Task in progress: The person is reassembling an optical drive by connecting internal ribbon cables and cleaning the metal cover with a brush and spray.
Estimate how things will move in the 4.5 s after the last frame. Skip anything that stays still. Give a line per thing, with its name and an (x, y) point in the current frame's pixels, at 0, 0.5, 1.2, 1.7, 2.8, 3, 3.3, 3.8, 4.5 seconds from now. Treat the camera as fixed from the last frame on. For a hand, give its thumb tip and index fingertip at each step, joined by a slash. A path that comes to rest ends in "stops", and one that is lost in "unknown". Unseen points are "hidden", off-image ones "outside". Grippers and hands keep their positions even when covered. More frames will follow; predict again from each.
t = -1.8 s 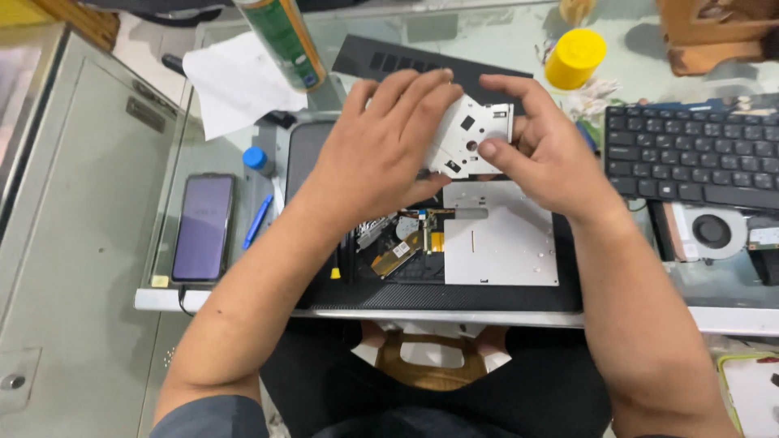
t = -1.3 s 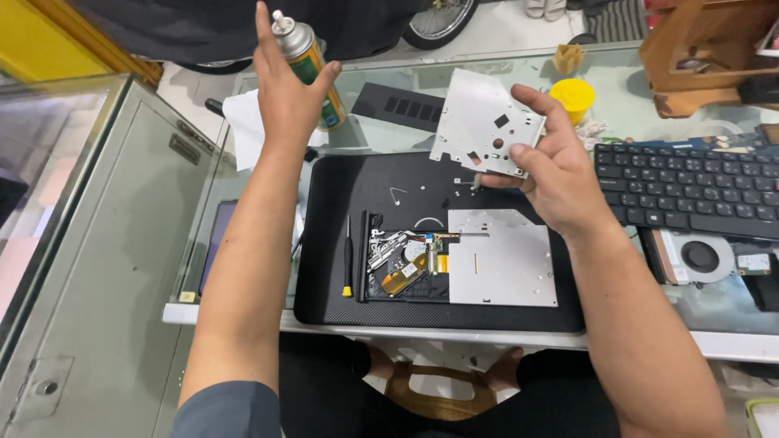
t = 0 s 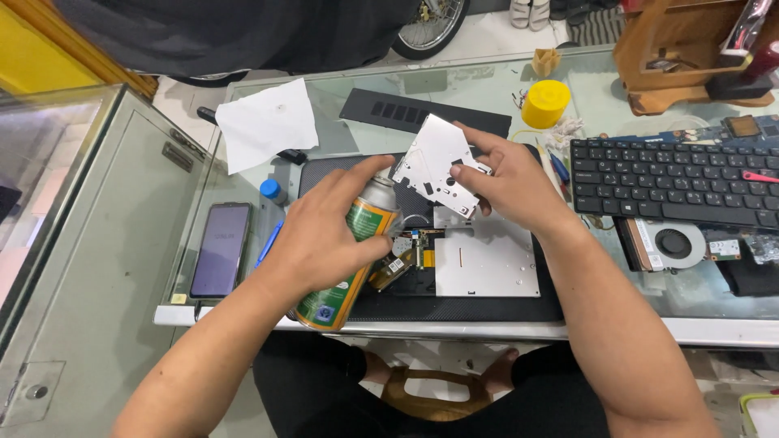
silver metal cover plate: (439, 167) (436, 174) (461, 141) (512, 112) (512, 100) (504, 100) (446, 150) (438, 169) (437, 175)
green and orange spray can: (349, 253) (338, 211) (289, 96) stops
small blue brush: hidden hidden hidden (488, 181) (444, 149) (399, 138) (370, 142) (373, 156) (371, 163)
left hand: (381, 241)/(392, 159) (362, 191)/(347, 96) (298, 65)/(251, 45) unknown
right hand: (452, 171)/(448, 123) (451, 176)/(444, 127) (484, 154)/(492, 131) (535, 114)/(548, 99) (533, 111)/(544, 78) (517, 117)/(527, 97) (472, 160)/(472, 146) (452, 180)/(441, 159) (453, 183)/(438, 162)

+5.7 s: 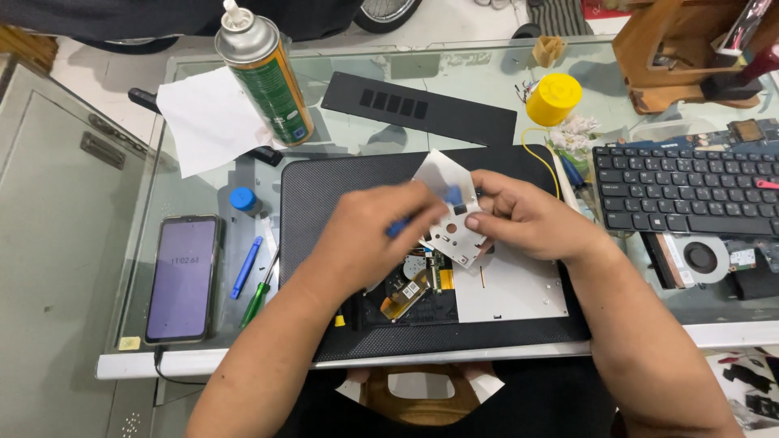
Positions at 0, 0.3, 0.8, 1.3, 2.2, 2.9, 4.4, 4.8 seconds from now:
silver metal cover plate: (447, 209) (445, 218) (447, 212) (452, 203) (460, 181) (447, 200) (442, 185) (456, 173)
small blue brush: (424, 213) (409, 193) (420, 209) (423, 220) (402, 185) (409, 186) (432, 227) (405, 192)
left hand: (438, 209)/(434, 215) (432, 199)/(426, 202) (435, 205)/(433, 208) (432, 206)/(428, 211) (414, 182)/(416, 178) (421, 195)/(421, 191) (452, 237)/(451, 235) (418, 193)/(419, 190)
right hand: (468, 223)/(442, 191) (463, 230)/(437, 200) (470, 231)/(445, 198) (472, 223)/(449, 182) (484, 199)/(469, 155) (471, 217)/(447, 179) (487, 186)/(457, 177) (498, 174)/(468, 160)

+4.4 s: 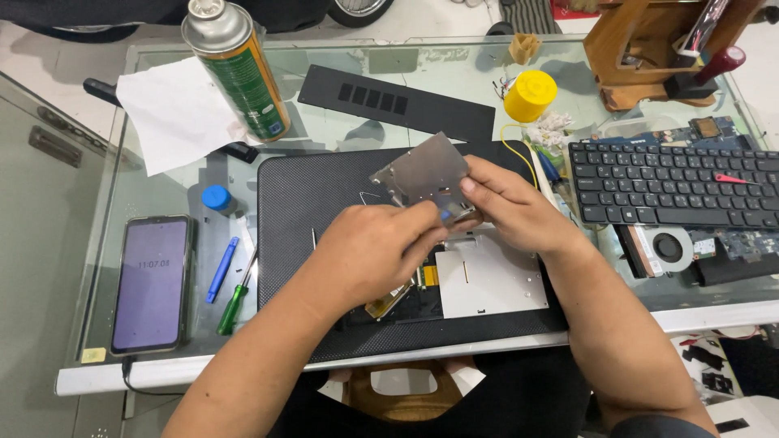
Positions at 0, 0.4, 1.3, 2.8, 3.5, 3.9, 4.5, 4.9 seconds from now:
silver metal cover plate: (426, 180) (440, 167) (452, 160) (444, 190) (448, 187) (479, 129) (447, 165) (444, 165)
small blue brush: (420, 223) (394, 186) (397, 190) (398, 197) (390, 182) (381, 189) (395, 187) (395, 186)
left hand: (439, 232)/(438, 230) (405, 188)/(406, 185) (414, 192)/(424, 187) (411, 190)/(417, 186) (407, 180)/(413, 174) (398, 180)/(408, 192) (412, 180)/(419, 168) (415, 183)/(417, 168)
right hand: (471, 181)/(441, 172) (482, 169)/(452, 154) (487, 158)/(463, 139) (468, 188)/(438, 166) (475, 183)/(444, 160) (522, 137)/(499, 113) (487, 168)/(459, 150) (478, 173)/(450, 152)

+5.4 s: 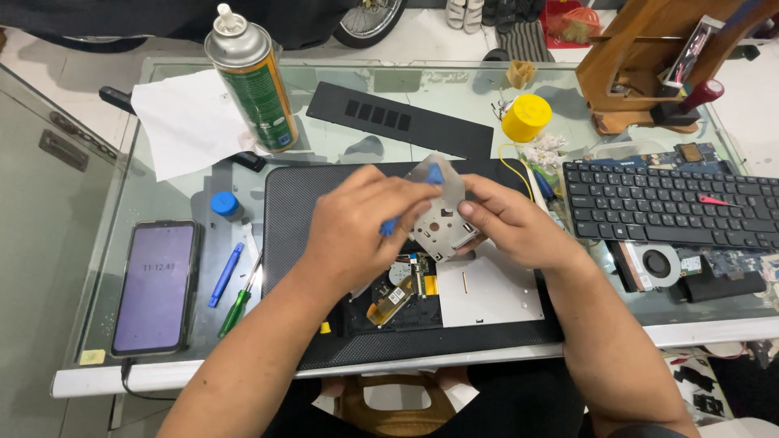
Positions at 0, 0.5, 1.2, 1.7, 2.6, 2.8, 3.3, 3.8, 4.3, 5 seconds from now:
silver metal cover plate: (436, 209) (452, 166) (438, 178) (466, 144) (453, 151) (457, 145) (461, 150) (461, 161) (455, 162) (478, 137)
green and orange spray can: (254, 83) (254, 83) (254, 83) (254, 83) (270, 89) (268, 90) (388, 204) (375, 228) (364, 211) (243, 80)
small blue brush: (411, 202) (357, 154) (369, 156) (362, 187) (345, 213) stops
left hand: (436, 211)/(445, 204) (372, 161)/(390, 152) (393, 182)/(387, 155) (341, 196)/(352, 203) (289, 81)/outside (288, 79)/(221, 0) (407, 191)/(389, 84) (401, 243)/(424, 178) (396, 186)/(375, 76) (269, 53)/(152, 7)
right hand: (461, 206)/(432, 188) (484, 188)/(462, 166) (485, 182)/(494, 125) (506, 157)/(505, 137) (487, 165)/(489, 150) (490, 163)/(494, 148) (498, 165)/(497, 158) (501, 171)/(495, 179) (494, 171)/(490, 180) (528, 143)/(519, 115)

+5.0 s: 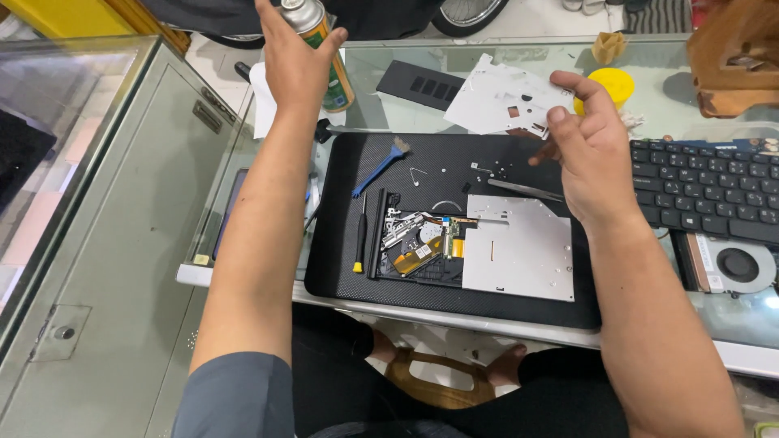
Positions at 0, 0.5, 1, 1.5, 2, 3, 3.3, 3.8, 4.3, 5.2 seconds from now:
silver metal cover plate: (505, 101) (495, 100) (479, 130) (466, 155) (464, 162) (461, 141) (454, 146) (454, 155) (465, 135) (463, 153)
small blue brush: (381, 168) (379, 153) (395, 114) (399, 124) (404, 138) (415, 141) (420, 157) (428, 157) (397, 134) (384, 116)
left hand: (342, 30)/outside (373, 158)/(371, 151) (414, 121)/(424, 112) (429, 142)/(439, 140) (432, 136)/(441, 141) (442, 151)/(453, 158) (446, 167)/(456, 171) (450, 165)/(463, 169) (433, 147)/(442, 158) (430, 126)/(446, 134)
right hand: (553, 106)/(555, 80) (532, 121)/(547, 97) (512, 145)/(514, 104) (504, 162)/(499, 124) (489, 170)/(488, 125) (482, 187)/(474, 136) (481, 190)/(470, 141) (476, 196)/(461, 158) (489, 179)/(483, 139) (484, 190)/(477, 145)

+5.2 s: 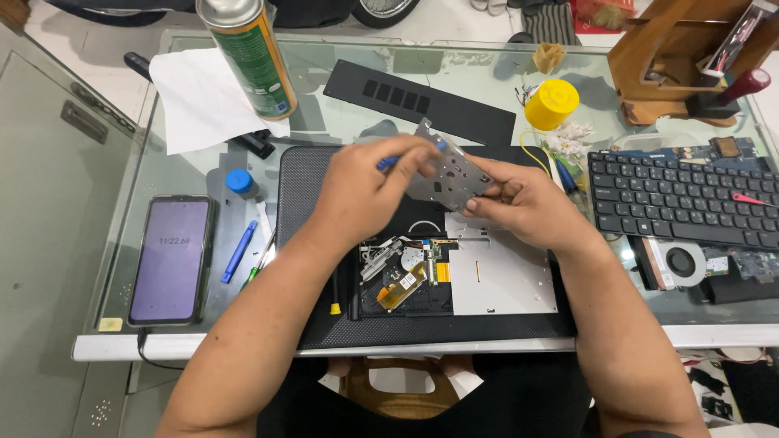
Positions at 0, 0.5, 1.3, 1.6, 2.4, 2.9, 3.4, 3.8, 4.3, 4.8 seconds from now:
silver metal cover plate: (446, 170) (462, 140) (442, 164) (449, 164) (480, 121) (468, 133) (451, 147) (443, 180) (415, 223) (425, 250)
small blue brush: (409, 155) (382, 138) (394, 135) (401, 139) (335, 116) (327, 177) stops
left hand: (434, 154)/(447, 159) (404, 136)/(421, 147) (407, 135)/(427, 142) (400, 130)/(423, 138) (324, 148)/(356, 130) (324, 199)/(332, 183) (368, 180)/(372, 168) (385, 205)/(387, 207) (367, 250)/(369, 253) (326, 277)/(337, 262)
right hand: (471, 210)/(459, 162) (489, 192)/(491, 138) (472, 205)/(465, 154) (477, 203)/(471, 150) (508, 162)/(518, 117) (506, 160)/(518, 138) (497, 176)/(500, 144) (492, 188)/(500, 152) (464, 255)/(450, 183) (468, 284)/(456, 218)

